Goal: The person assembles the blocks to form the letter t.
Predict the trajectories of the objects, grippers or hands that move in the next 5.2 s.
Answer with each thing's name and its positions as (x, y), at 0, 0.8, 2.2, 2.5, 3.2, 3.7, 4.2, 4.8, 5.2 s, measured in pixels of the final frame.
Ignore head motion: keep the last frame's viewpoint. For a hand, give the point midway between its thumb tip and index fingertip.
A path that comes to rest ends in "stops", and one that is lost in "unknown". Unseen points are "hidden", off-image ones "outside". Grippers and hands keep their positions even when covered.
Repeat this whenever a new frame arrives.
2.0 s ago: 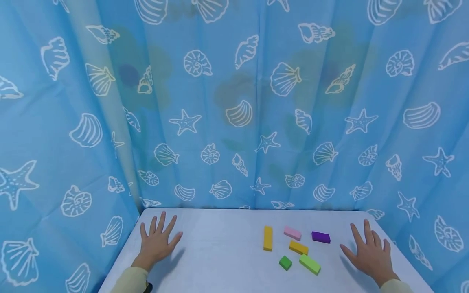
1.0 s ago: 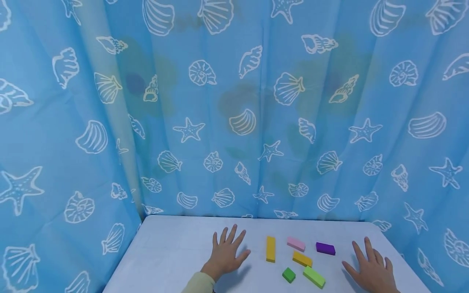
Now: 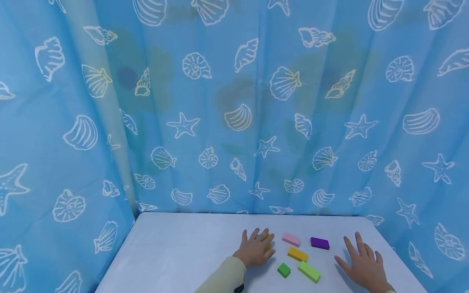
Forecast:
long yellow block: (270, 243) (264, 244) (227, 244) (224, 248) (219, 257) stops
left hand: (277, 239) (270, 243) (235, 243) (232, 247) (228, 257) stops
right hand: (339, 246) (336, 247) (329, 242) (326, 241) (324, 240) (324, 240) (322, 238) (319, 236) (314, 232)

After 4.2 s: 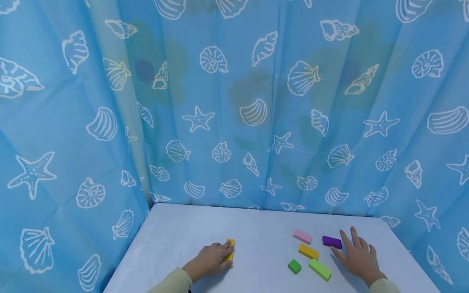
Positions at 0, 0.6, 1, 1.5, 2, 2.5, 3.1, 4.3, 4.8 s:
pink block: (302, 236) (302, 236) (302, 236) (302, 236) (302, 236) (302, 236) (301, 236) (285, 232) (282, 233)
right hand: (334, 237) (331, 235) (327, 231) (319, 226) (314, 225) (302, 224) (302, 233) (287, 228) (287, 228)

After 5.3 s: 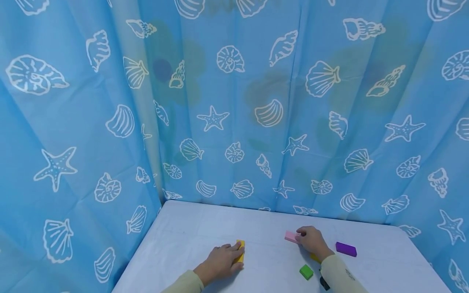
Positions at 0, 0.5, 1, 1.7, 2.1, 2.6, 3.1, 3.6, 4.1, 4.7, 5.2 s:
pink block: (293, 237) (288, 237) (278, 235) (273, 235) (263, 233) (252, 232) (243, 233) (238, 234) (236, 235) stops
right hand: (298, 232) (294, 232) (284, 230) (279, 230) (270, 228) (258, 227) (250, 228) (245, 228) stops

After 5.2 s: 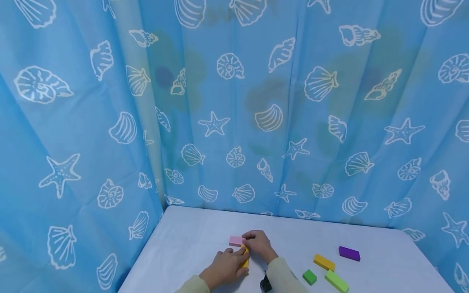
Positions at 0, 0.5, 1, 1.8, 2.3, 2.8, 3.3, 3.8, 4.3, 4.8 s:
right hand: (247, 236) (246, 236) (246, 235) (246, 235) (252, 230) (266, 228) (275, 226) (285, 225) (301, 225) (321, 227)

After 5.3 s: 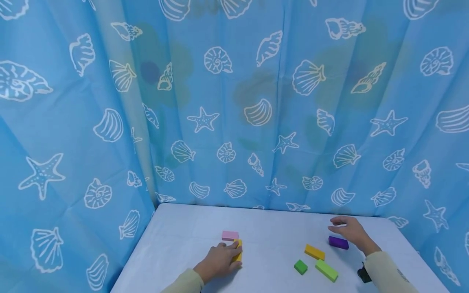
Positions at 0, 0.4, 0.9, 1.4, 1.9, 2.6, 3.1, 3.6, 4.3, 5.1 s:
purple block: (339, 243) (339, 243) (339, 243) (338, 243) (337, 242) (338, 243) (336, 242) (335, 242) (324, 239) (311, 235)
right hand: (328, 221) (337, 226) (341, 233) (339, 236) (342, 239) (343, 240) (342, 238) (340, 237) (329, 235) (316, 231)

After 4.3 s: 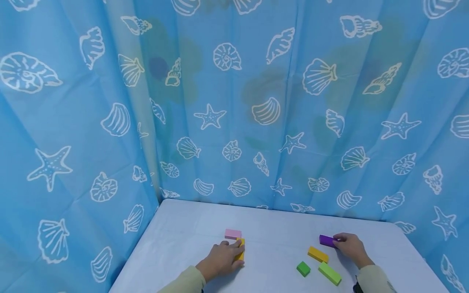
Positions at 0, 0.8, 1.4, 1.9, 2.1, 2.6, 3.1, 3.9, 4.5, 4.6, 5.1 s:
purple block: (329, 242) (315, 238) (309, 237) (301, 234) (298, 233) (292, 233) (288, 232) (276, 231) (266, 231) (265, 231) (258, 232)
right hand: (333, 237) (320, 233) (314, 232) (306, 230) (303, 229) (297, 228) (293, 227) (282, 227) (272, 226) (271, 226) (264, 226)

